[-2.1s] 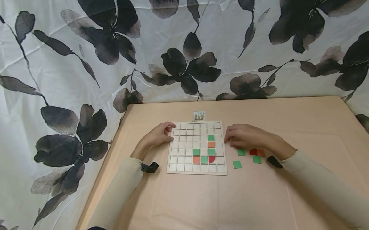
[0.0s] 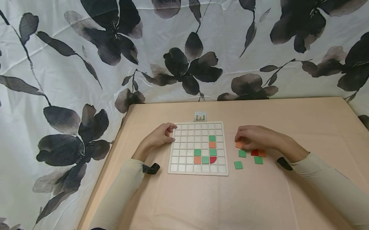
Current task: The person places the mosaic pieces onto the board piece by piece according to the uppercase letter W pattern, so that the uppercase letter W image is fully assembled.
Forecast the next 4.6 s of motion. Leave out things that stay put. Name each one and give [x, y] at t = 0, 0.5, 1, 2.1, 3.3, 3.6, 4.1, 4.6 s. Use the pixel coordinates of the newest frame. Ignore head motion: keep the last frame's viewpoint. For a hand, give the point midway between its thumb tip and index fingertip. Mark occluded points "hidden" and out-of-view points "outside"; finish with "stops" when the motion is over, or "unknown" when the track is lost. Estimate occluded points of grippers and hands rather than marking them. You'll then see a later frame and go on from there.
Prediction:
orange square tile: [239, 145] [240, 144] [240, 141] [228, 139] [212, 141] [209, 142] [204, 144] [200, 145]
right hand: [239, 147] [240, 146] [240, 144] [227, 140] [211, 142] [208, 142] [204, 144] [200, 144]

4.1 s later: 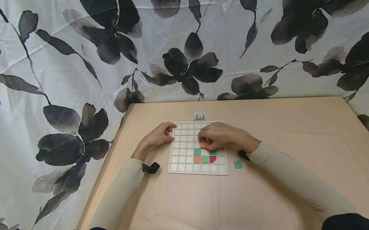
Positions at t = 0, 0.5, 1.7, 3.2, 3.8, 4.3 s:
right hand: [203, 145] [199, 145] [201, 143] [235, 150] [241, 157] [241, 158]

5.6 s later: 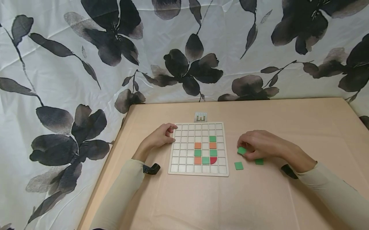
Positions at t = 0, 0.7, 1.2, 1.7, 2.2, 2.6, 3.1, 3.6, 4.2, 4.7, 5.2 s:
green square tile: [242, 151] [235, 149] [228, 148] [218, 148] [211, 149] [205, 152] [198, 154] [193, 158] [190, 160] stops
right hand: [242, 153] [235, 151] [227, 150] [218, 149] [210, 150] [205, 152] [198, 155] [192, 159] [190, 160] [191, 160] [194, 157]

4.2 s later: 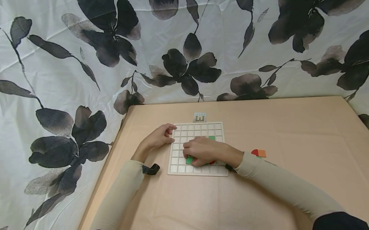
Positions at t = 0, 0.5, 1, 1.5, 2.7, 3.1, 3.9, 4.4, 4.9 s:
right hand: [190, 160] [190, 160] [193, 157] [209, 153] [201, 163] [215, 159] [240, 153] [253, 152] [255, 148]

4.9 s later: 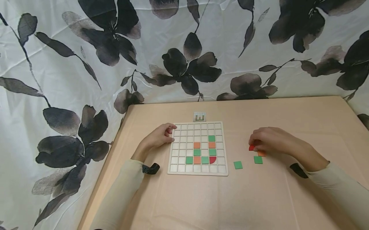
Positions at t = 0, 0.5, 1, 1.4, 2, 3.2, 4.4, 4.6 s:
red quarter-circle tile: [252, 148] [251, 146] [248, 146] [247, 147] [247, 146] [245, 144] [235, 141] [231, 141]
right hand: [254, 148] [251, 148] [248, 148] [248, 148] [248, 147] [247, 146] [235, 143] [230, 143]

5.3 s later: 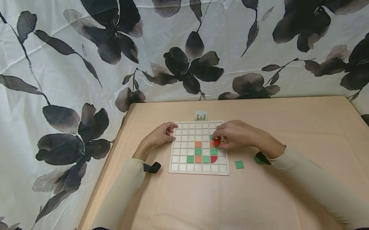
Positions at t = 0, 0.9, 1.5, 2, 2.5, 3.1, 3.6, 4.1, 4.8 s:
red quarter-circle tile: [217, 142] [197, 150] [188, 156] [185, 160] stops
right hand: [216, 144] [195, 152] [187, 159] [183, 162] [182, 161] [182, 161] [182, 158] [194, 148] [231, 145]

